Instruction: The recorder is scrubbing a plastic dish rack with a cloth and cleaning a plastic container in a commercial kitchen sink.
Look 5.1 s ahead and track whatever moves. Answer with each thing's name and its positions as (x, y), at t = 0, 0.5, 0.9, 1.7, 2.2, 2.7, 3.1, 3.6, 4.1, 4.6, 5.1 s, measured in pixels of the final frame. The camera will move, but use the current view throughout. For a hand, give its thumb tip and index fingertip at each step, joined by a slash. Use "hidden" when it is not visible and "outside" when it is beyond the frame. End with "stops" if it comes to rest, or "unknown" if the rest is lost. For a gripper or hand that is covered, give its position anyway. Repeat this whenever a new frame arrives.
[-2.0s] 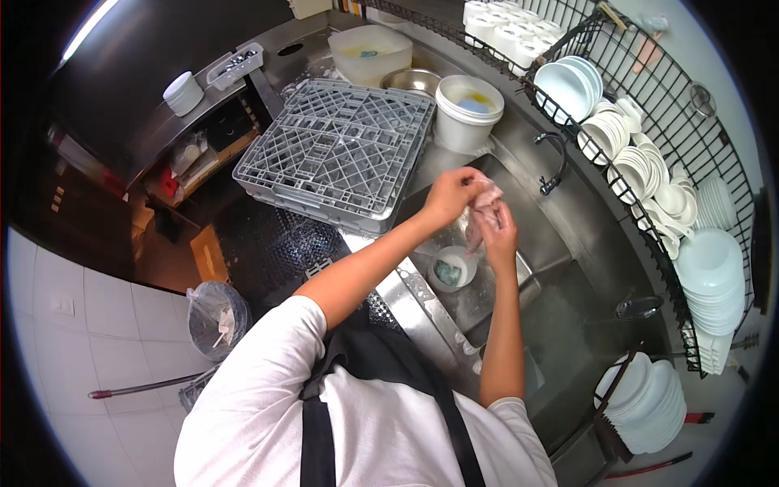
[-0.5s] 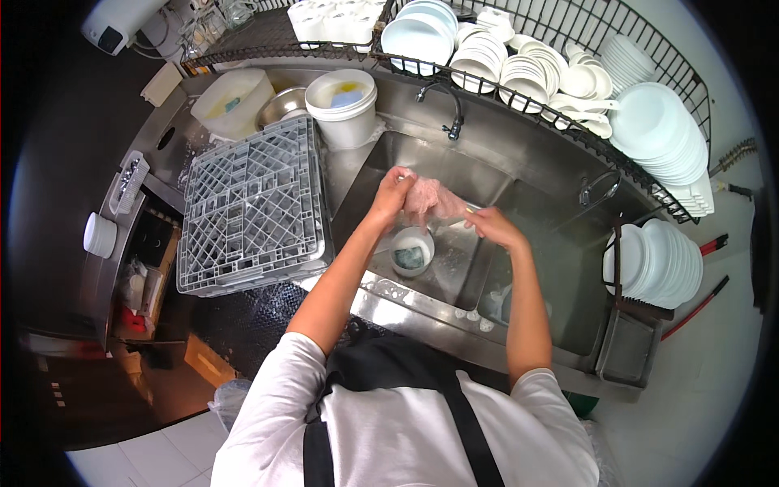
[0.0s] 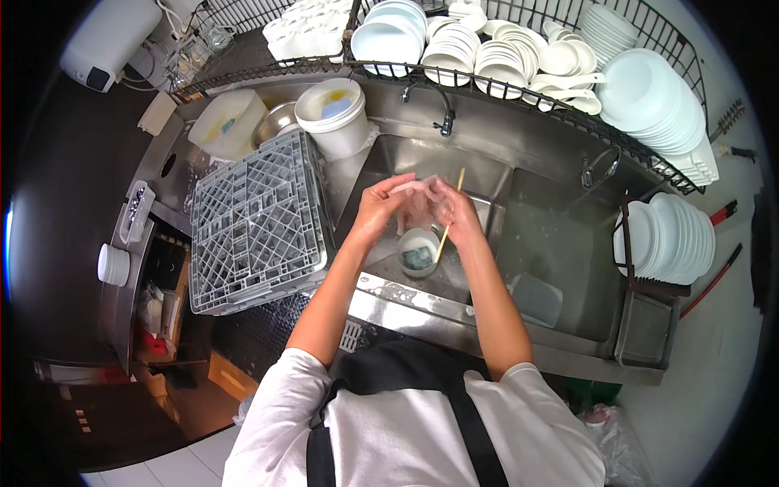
pink cleaning cloth: (417, 205) (430, 188) (405, 184) (419, 206) (419, 201) (352, 214) (299, 202) (289, 208) (291, 209) (289, 191) (281, 204)
wooden chopstick: (450, 214) (476, 176) (423, 211) hidden hidden hidden (336, 172) (311, 179) (313, 183) (314, 164) (304, 174)
left hand: (406, 196)/(411, 174) (403, 173)/(397, 172) (400, 178)/(395, 177) (393, 192)/(392, 185) (410, 191)/(406, 188) (337, 204)/(341, 205) (283, 241)/(271, 239) (295, 244)/(283, 238) stops
right hand: (441, 181)/(437, 190) (447, 157)/(455, 162) (429, 214)/(428, 215) (430, 210)/(422, 204) (419, 199)/(424, 171) (362, 218)/(354, 197) (312, 198)/(304, 191) (298, 204)/(291, 206) (301, 207)/(295, 204) (297, 186)/(293, 182) (284, 201)/(284, 197)

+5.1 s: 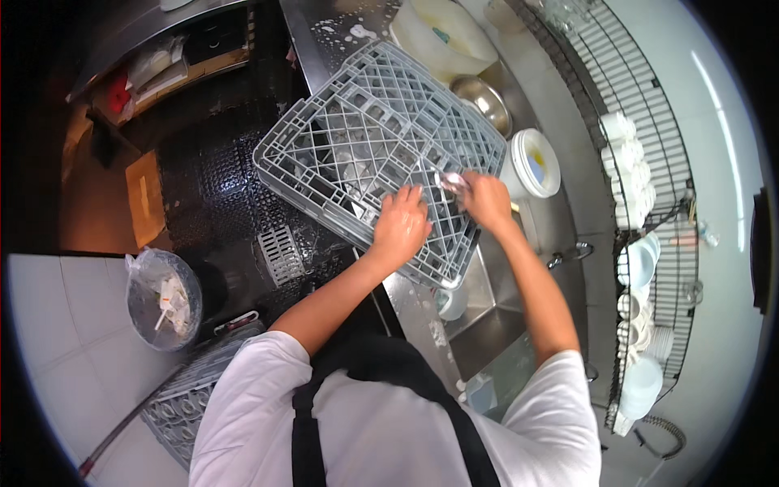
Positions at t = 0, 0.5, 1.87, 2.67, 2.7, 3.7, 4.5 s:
pink cleaning cloth: (453, 183) (462, 180) (471, 181) (457, 194) (461, 195) (463, 208) (468, 199)
wooden chopstick: (505, 203) (516, 198) hidden (507, 223) (507, 228) (510, 207) (516, 215)
right hand: (461, 187)/(462, 182) (472, 186)/(472, 179) (487, 193)/(487, 187) (463, 203)/(466, 198) (467, 204)/(469, 198) (478, 215)/(477, 212) (478, 204)/(482, 204)

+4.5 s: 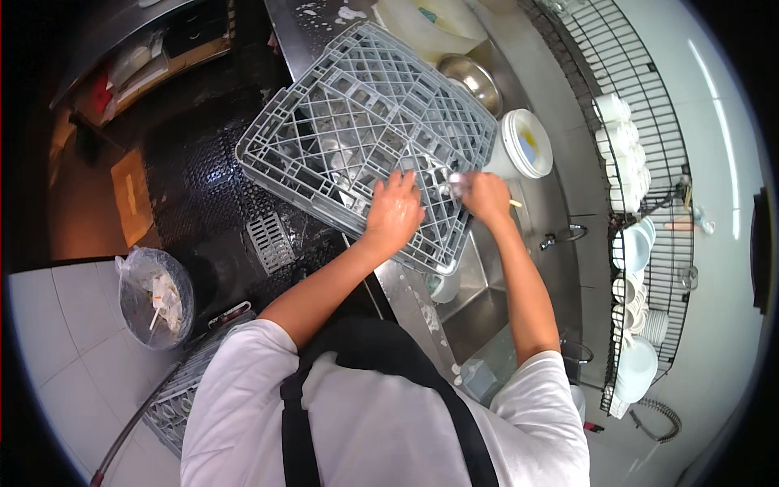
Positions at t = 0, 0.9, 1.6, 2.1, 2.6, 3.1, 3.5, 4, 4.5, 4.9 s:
pink cleaning cloth: (456, 184) (441, 194) (451, 174) (446, 193) (455, 204) (455, 214) (461, 210) (459, 217) (455, 221) (466, 218)
wooden chopstick: (506, 200) (493, 195) (512, 182) (495, 191) (512, 205) (508, 217) (515, 209) (507, 186) (506, 204) (524, 223)
right hand: (467, 189)/(471, 188) (448, 200)/(453, 197) (467, 179)/(467, 175) (457, 199)/(458, 197) (465, 212)/(467, 208) (463, 226)/(460, 218) (470, 221)/(472, 217) (473, 230)/(471, 216) (471, 222)/(473, 215) (475, 217)/(475, 215)

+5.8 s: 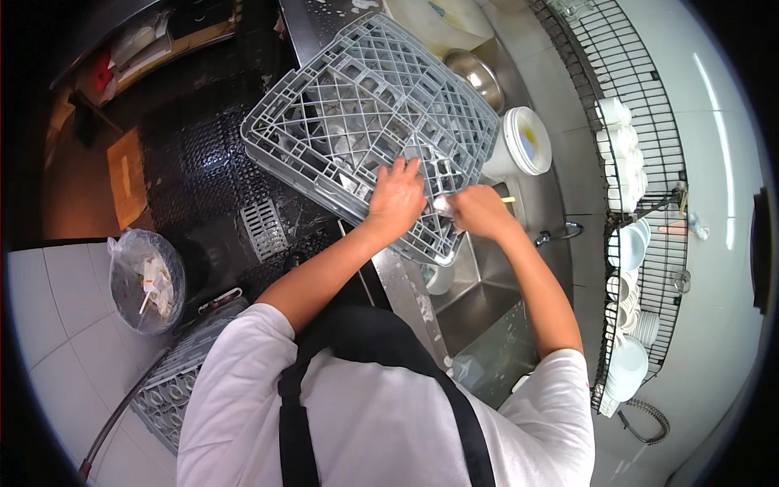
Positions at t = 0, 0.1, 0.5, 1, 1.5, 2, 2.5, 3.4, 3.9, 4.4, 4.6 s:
pink cleaning cloth: (444, 208) (439, 203) (451, 210) (482, 214) (467, 181) (438, 200) (445, 196) (464, 220) (436, 217) (438, 220) (451, 225)
wooden chopstick: (500, 200) (492, 190) (501, 233) (512, 223) (523, 213) (490, 204) (498, 184) (526, 236) (487, 217) (487, 207) (507, 215)
left hand: (422, 204)/(414, 186) (422, 203)/(415, 186) (424, 200)/(418, 188) (445, 206)/(447, 178) (455, 168)/(452, 168) (424, 236)/(419, 209) (427, 233)/(415, 213) (423, 218)/(418, 208) stops
right hand: (461, 215)/(458, 210) (455, 210)/(455, 207) (461, 223)/(451, 198) (486, 215)/(472, 202) (480, 210)/(484, 180) (454, 212)/(454, 204) (458, 200)/(458, 198) (485, 233)/(477, 221) (449, 226)/(445, 219) (454, 227)/(458, 227) (469, 237)/(475, 237)

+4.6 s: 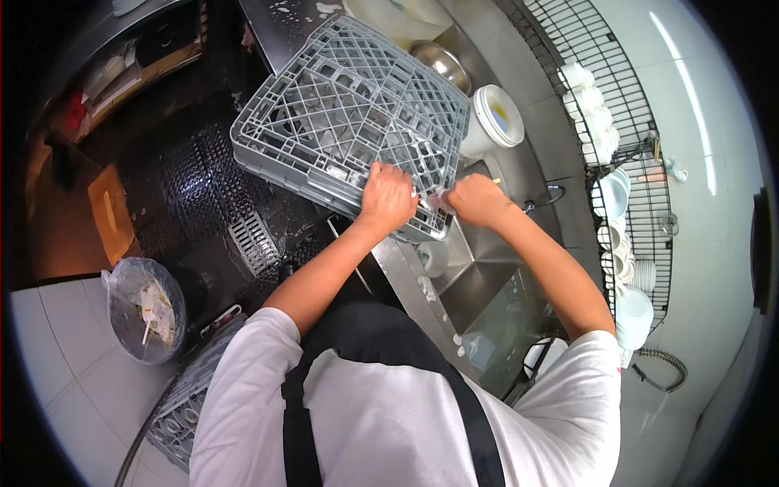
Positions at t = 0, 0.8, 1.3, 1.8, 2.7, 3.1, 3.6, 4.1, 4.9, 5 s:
pink cleaning cloth: (439, 201) (409, 190) (435, 177) (394, 179) (442, 163) (406, 184) (404, 174) (395, 184) (396, 191) (400, 190)
wooden chopstick: (491, 183) (461, 192) (493, 173) (445, 172) (489, 154) (448, 158) (454, 172) (449, 191) (445, 166) (455, 164)
gray plastic dish rack: (357, 122) (371, 123) (374, 128) (366, 122) (351, 121) stops
left hand: (414, 194)/(403, 189) (387, 185)/(387, 181) (385, 181)/(381, 175) (387, 188)/(380, 171) (390, 198)/(384, 180) (390, 196)/(384, 178) (387, 194)/(380, 169) stops
right hand: (459, 209)/(464, 208) (417, 195)/(420, 198) (445, 186)/(448, 185) (410, 186)/(410, 183) (454, 166)/(459, 169) (419, 185)/(423, 184) (419, 187)/(421, 184) (408, 199)/(407, 197) (410, 197)/(413, 195) (417, 197)/(419, 192)

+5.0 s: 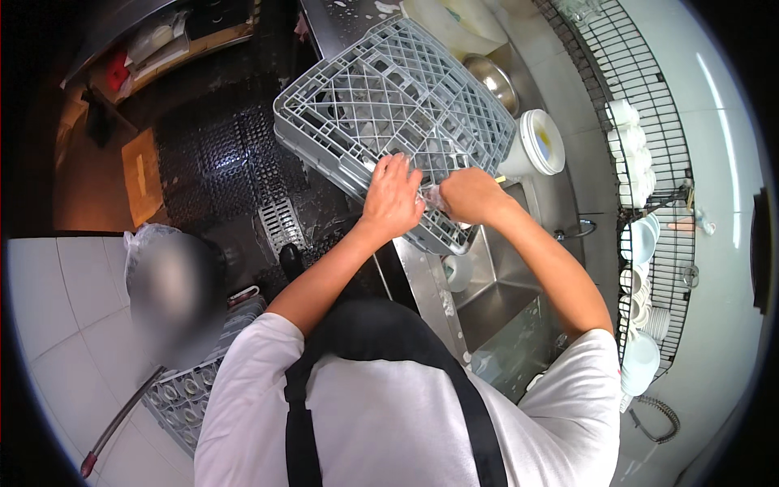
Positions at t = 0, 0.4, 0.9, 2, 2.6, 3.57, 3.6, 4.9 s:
pink cleaning cloth: (436, 198) (449, 199) (467, 190) (428, 190) (421, 176) (438, 199) (434, 195) (420, 190)
wooden chopstick: (494, 181) hidden hidden (480, 175) (472, 170) (488, 192) (486, 189) (473, 172)
gray plastic dish rack: (398, 127) (406, 126) (421, 126) (400, 125) (399, 122) (394, 126) (395, 125) (413, 120)
left hand: (418, 199)/(417, 174) (418, 196)/(420, 173) (457, 181)/(459, 177) (406, 167)/(397, 169) (410, 169)/(401, 171) (417, 171)/(407, 174) (417, 171)/(407, 173) (385, 200)/(400, 161)
right hand: (451, 208)/(454, 204) (462, 202)/(459, 203) (469, 195)/(480, 170) (432, 181)/(433, 176) (433, 181)/(435, 183) (440, 186)/(440, 184) (439, 183)/(439, 180) (429, 193)/(425, 186)

